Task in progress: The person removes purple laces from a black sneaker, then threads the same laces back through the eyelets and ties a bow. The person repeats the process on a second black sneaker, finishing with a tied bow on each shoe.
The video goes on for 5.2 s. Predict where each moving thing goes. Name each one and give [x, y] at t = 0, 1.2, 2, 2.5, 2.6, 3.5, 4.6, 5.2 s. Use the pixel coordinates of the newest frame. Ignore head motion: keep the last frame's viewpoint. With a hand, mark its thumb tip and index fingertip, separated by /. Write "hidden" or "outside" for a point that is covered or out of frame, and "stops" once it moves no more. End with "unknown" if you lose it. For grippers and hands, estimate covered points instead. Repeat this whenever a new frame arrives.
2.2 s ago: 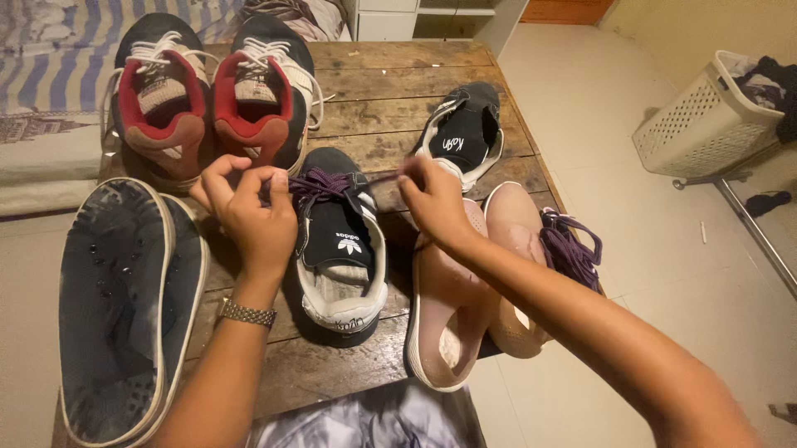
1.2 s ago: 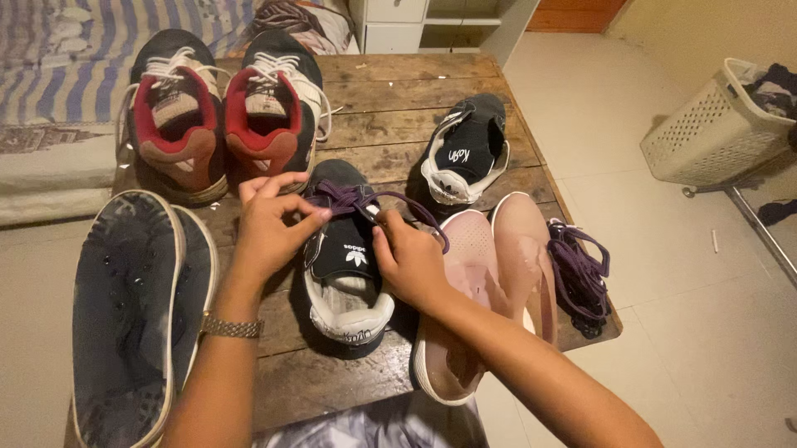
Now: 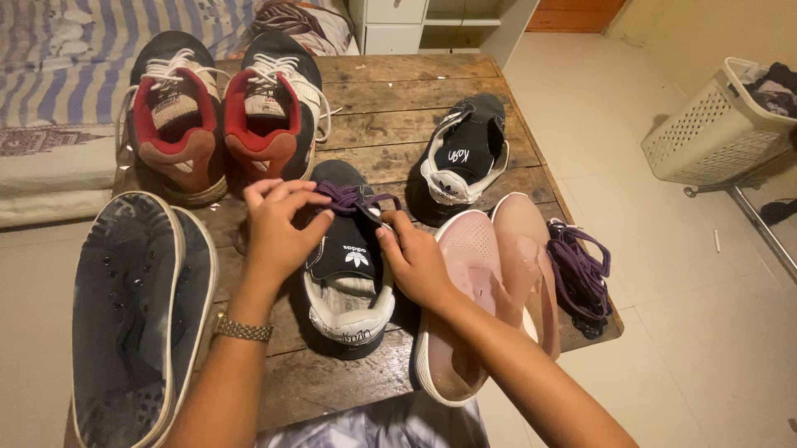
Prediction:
purple shoelace: [341, 198] [326, 200] [331, 200] [339, 201] [336, 201] [300, 201] [328, 198] [315, 199]
left hand: [328, 216]/[325, 202] [277, 195]/[277, 191] [310, 215]/[299, 182] [323, 214]/[316, 210] [318, 211]/[311, 208] [202, 173]/[195, 177] [300, 209]/[297, 212] [301, 210]/[297, 211]
right hand: [381, 232]/[381, 221] [381, 232]/[382, 221] [380, 231]/[381, 220] [382, 232]/[383, 222] [381, 231]/[382, 221] [386, 230]/[398, 200] [377, 197]/[380, 189] [333, 214]/[332, 206]

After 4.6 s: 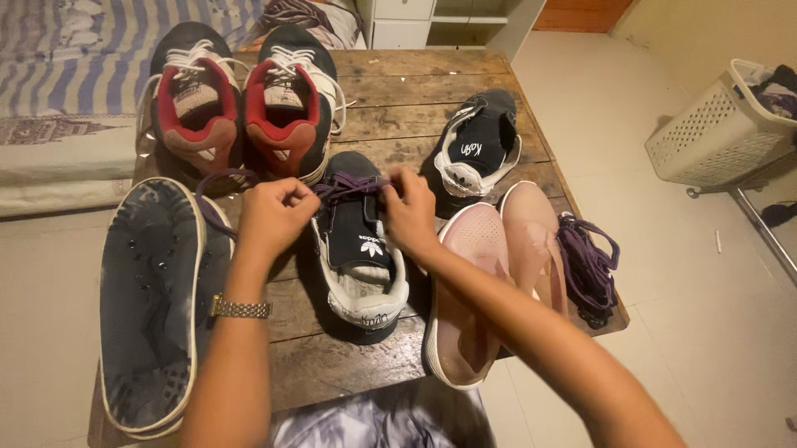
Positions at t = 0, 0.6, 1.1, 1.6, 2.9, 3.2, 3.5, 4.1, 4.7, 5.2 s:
right hand: [386, 188]/[390, 181] [344, 203]/[344, 195] [350, 201]/[355, 172] [399, 189]/[405, 181] [380, 195]/[384, 192] [401, 191]/[401, 178] [412, 209]/[395, 168] [366, 213]/[361, 203] [429, 183]/[424, 180] [410, 186]/[413, 161]

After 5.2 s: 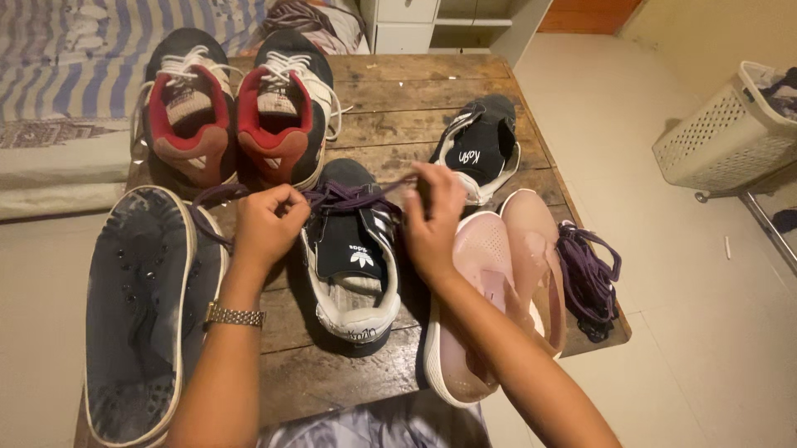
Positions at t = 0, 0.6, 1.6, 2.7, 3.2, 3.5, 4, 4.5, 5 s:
purple shoelace: [346, 198] [346, 200] [362, 206] [329, 194] [347, 195] [346, 194] [315, 184] [349, 192] [337, 192]
left hand: [303, 205]/[302, 208] [305, 206]/[303, 209] [346, 204]/[348, 191] [287, 165]/[281, 164] [345, 206]/[339, 196] [331, 188]/[327, 184] [277, 172]/[279, 157] [341, 196]/[337, 190] [306, 174]/[300, 173]
right hand: [411, 196]/[414, 171] [396, 206]/[398, 205] [363, 241]/[377, 219] [380, 239]/[382, 220] stops

